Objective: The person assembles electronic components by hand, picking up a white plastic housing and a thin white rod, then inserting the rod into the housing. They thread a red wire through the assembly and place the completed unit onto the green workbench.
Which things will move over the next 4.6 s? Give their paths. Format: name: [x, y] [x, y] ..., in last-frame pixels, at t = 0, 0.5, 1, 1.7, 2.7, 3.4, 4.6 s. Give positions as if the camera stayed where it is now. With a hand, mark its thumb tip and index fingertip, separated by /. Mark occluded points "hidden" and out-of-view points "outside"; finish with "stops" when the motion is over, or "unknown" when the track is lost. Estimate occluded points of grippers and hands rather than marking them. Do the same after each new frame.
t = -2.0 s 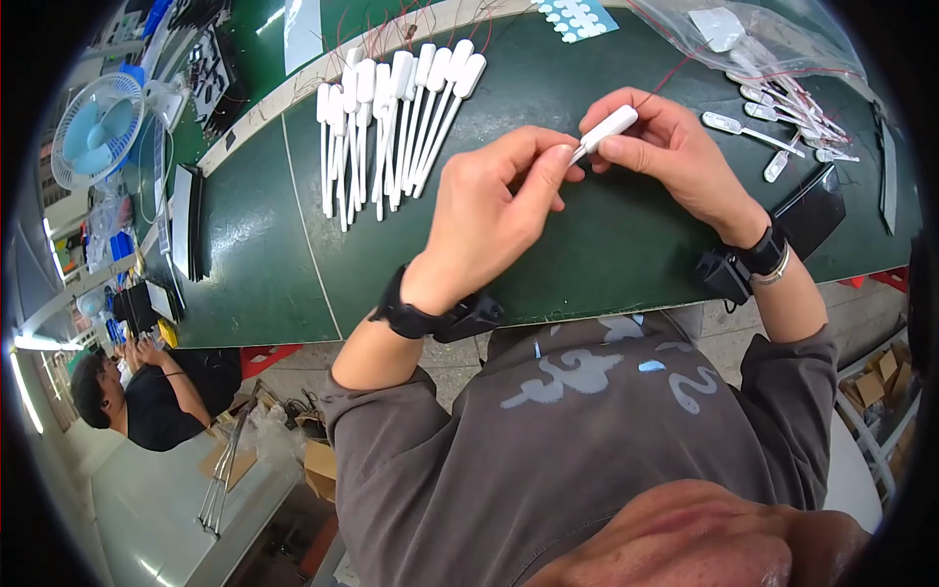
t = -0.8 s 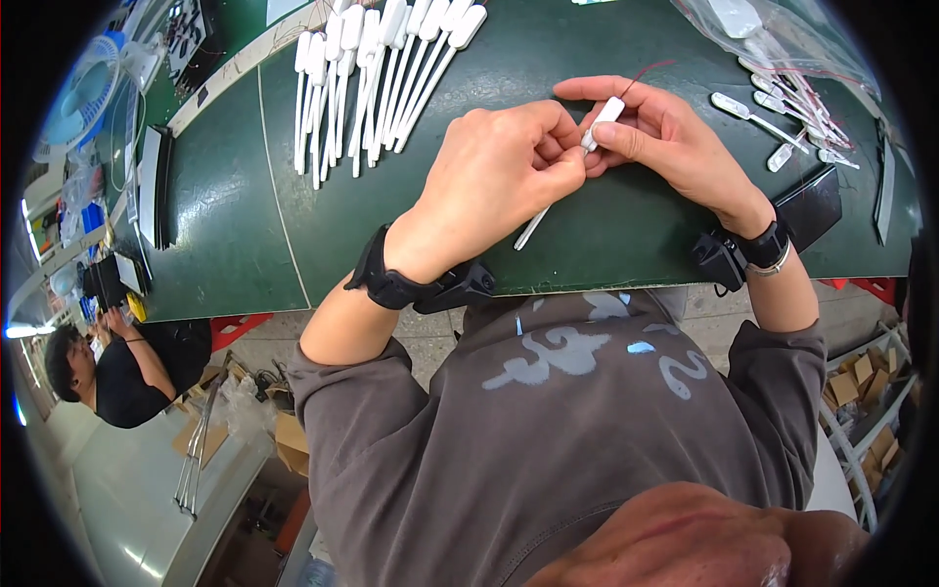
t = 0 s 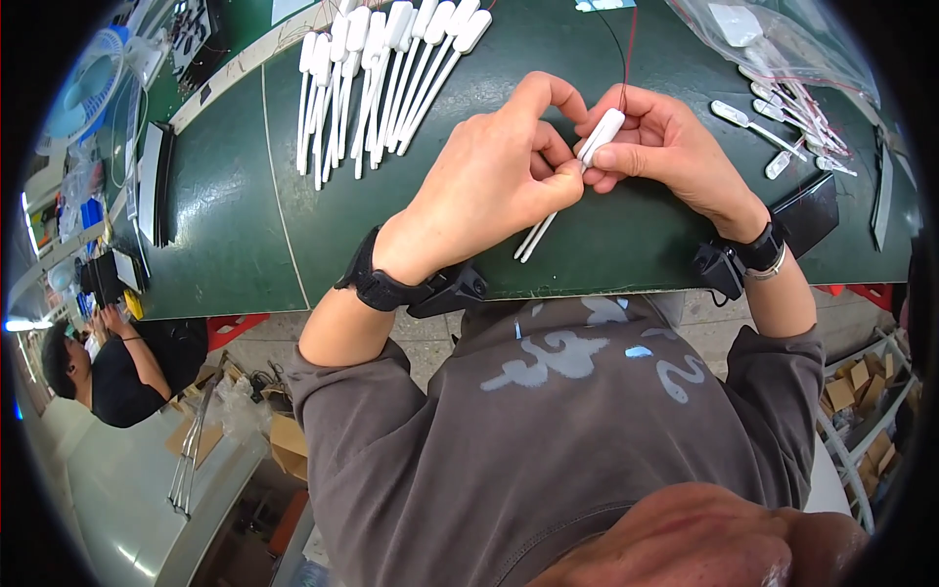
white two-piece plastic housing with long stem: [575, 176] [595, 148] [585, 115] [585, 123] [563, 101] [570, 115] [580, 111]
left hand: [567, 169]/[571, 118] [600, 137]/[594, 127] [563, 127]/[567, 113] [568, 133]/[576, 119] [546, 111]/[544, 102] [562, 123]/[558, 111] [564, 124]/[564, 111]
right hand: [596, 156]/[580, 130] [625, 118]/[615, 99] [617, 133]/[613, 106] [604, 134]/[607, 111] [608, 105]/[578, 86] [602, 116]/[581, 103] [621, 93]/[593, 95]

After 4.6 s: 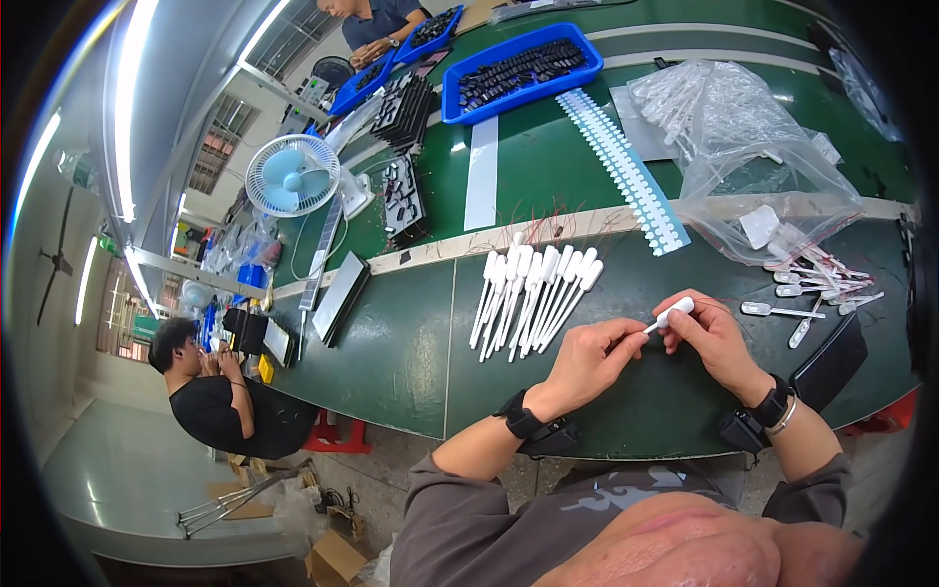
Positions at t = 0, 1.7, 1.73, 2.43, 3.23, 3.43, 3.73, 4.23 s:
left hand: [640, 338]/[642, 329] [637, 330]/[645, 318] [638, 329]/[645, 319] [636, 322]/[642, 304] [616, 304]/[631, 301] stops
right hand: [672, 313]/[658, 317] [656, 346]/[643, 357] [656, 345]/[643, 357] [665, 327]/[654, 329] [662, 328]/[654, 319] [661, 328]/[653, 319] [661, 329]/[653, 326] [660, 323]/[646, 340]

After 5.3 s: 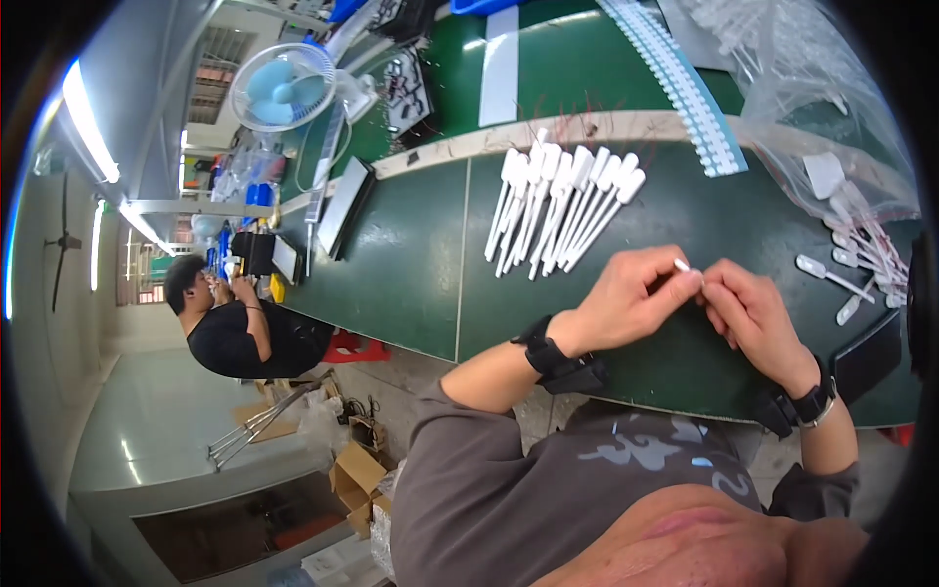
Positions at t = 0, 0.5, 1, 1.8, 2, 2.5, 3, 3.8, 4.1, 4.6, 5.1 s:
white two-piece plastic housing with long stem: [697, 274] [701, 302] [699, 313] [698, 301] [697, 315] [704, 296] [710, 279] [721, 252] [711, 286] [723, 226] [726, 226]
left hand: [684, 273]/[678, 284] [684, 295]/[674, 307] [690, 313]/[685, 312] [685, 300]/[683, 289] [686, 318]/[682, 305] [701, 324]/[679, 312] [696, 290]/[676, 282] [685, 268]/[673, 263] [699, 297]/[691, 287] [653, 245]/[668, 224] [649, 241]/[659, 220]
right hand: [709, 285]/[705, 302] [709, 304]/[709, 320] [705, 319]/[710, 319] [709, 307]/[708, 299] [712, 322]/[708, 318] [717, 313]/[716, 309] [726, 281]/[723, 283] [742, 273]/[738, 266] [725, 289]/[718, 279] [761, 237]/[755, 209] [761, 230]/[753, 207]

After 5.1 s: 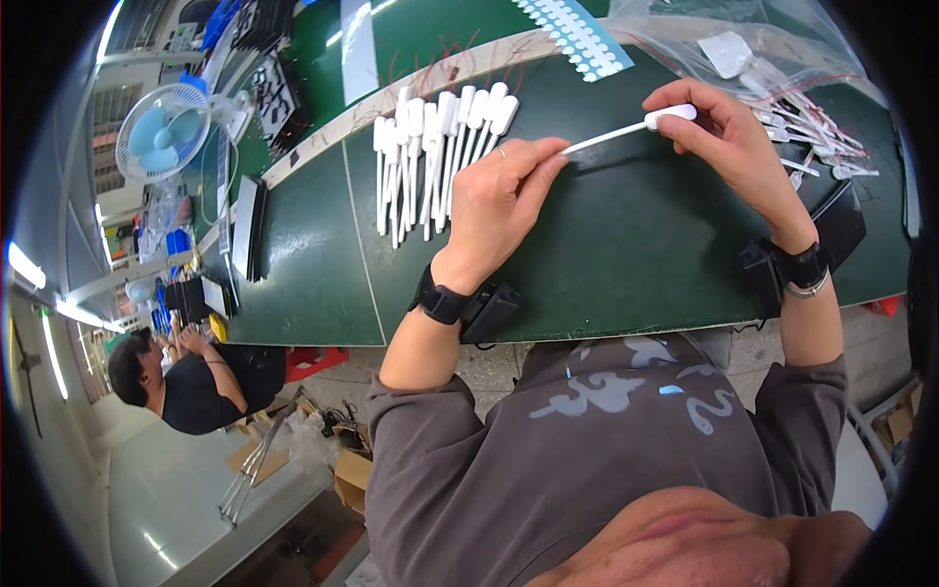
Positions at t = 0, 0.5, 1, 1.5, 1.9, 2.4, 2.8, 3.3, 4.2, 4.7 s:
white two-piece plastic housing with long stem: [628, 129] [379, 150] [383, 167] stops
white open plastic housing half with long stem: [778, 160] [778, 160] [778, 160] [778, 160] [778, 160] [770, 157] [679, 155] [632, 172] [591, 192] [596, 185]
thin red and black wire: hidden hidden hidden hidden hidden hidden [708, 156] [680, 159] [618, 168] [646, 157]
left hand: [545, 164]/[550, 140] [373, 194]/[374, 192] [361, 195]/[355, 200] [487, 172]/[492, 165] [719, 203]/[723, 197] [711, 158]/[710, 138] [622, 174]/[617, 153] [591, 159]/[595, 157] [567, 127]/[570, 119] [550, 116]/[560, 104]
right hand: [668, 123]/[654, 103] [685, 489]/[665, 514] [768, 522]/[749, 524] [757, 539]/[737, 533] [727, 539]/[690, 546] [711, 516]/[682, 526] [716, 485]/[697, 502] [630, 167]/[628, 178] [661, 156]/[654, 141] [606, 194]/[590, 222]

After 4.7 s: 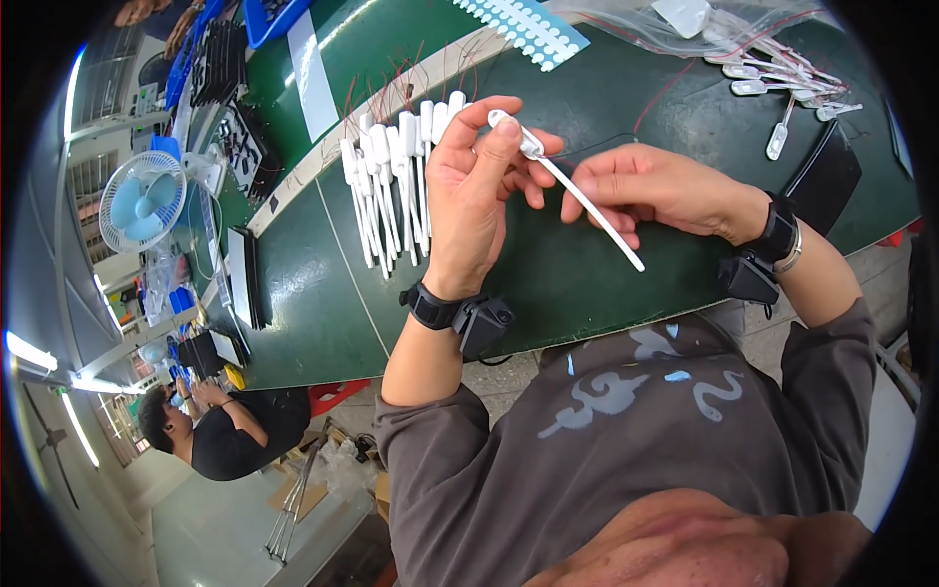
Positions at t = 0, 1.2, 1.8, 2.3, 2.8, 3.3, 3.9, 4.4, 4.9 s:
white open plastic housing half with long stem: [568, 185] [590, 235] [588, 234] [570, 161] [604, 167] [614, 198] [614, 198] [614, 198] [595, 225]
thin red and black wire: [616, 142] [590, 135] [589, 132] [600, 61] [610, 81] [620, 98] [633, 109] [646, 138] [611, 169]
left hand: [505, 122]/[515, 104] [584, 177]/[576, 142] [583, 175]/[579, 165] [510, 127]/[510, 121] [541, 156]/[527, 168] [569, 118]/[562, 107] [620, 115]/[630, 103] [630, 130]/[636, 118] [558, 153]/[563, 139]
right hand: [580, 190]/[571, 222] [591, 149]/[597, 140] [592, 142]/[585, 127] [632, 107]/[602, 86] [633, 85]/[638, 71] [636, 118]/[641, 101] [647, 132]/[652, 116] [660, 148]/[669, 137] [680, 220]/[678, 209]

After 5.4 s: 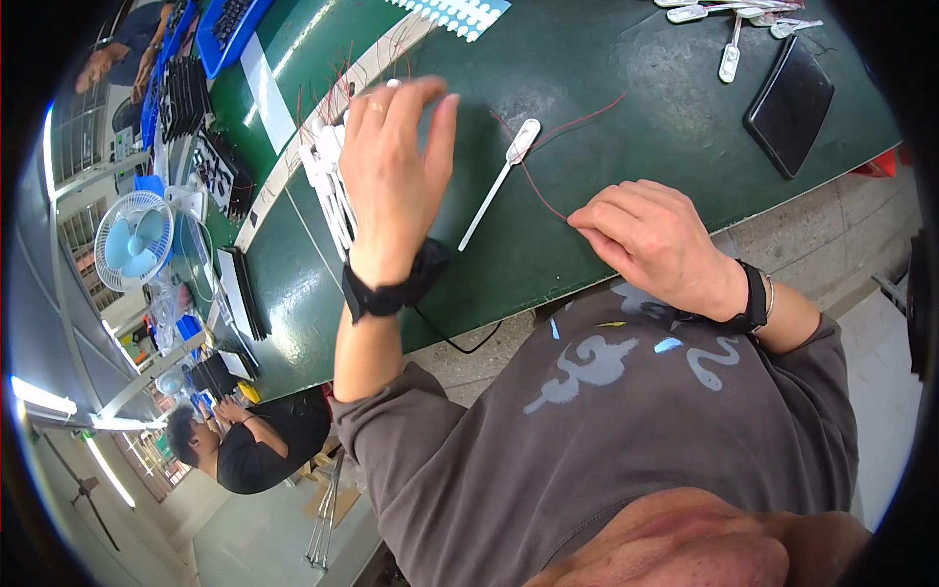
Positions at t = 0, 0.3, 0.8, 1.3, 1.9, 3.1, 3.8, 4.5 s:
white open plastic housing half with long stem: [500, 179] [509, 182] [564, 209] [563, 213] [568, 188] [611, 195] [605, 195] [567, 191]
thin red and black wire: [531, 181] [534, 184] [578, 186] [571, 202] [572, 189] [620, 196] [608, 194] [572, 189]
left hand: [461, 107]/[449, 96] [505, 208]/[488, 216] [562, 185]/[573, 168] [529, 197]/[537, 179] [532, 192]/[539, 174] [575, 218]/[608, 192] [586, 202]/[586, 192] [537, 199]/[537, 180]
right hand: [597, 231]/[588, 222] [601, 227]/[594, 219] [648, 215]/[643, 206] [650, 226]/[647, 219] [655, 219]/[650, 206] unknown

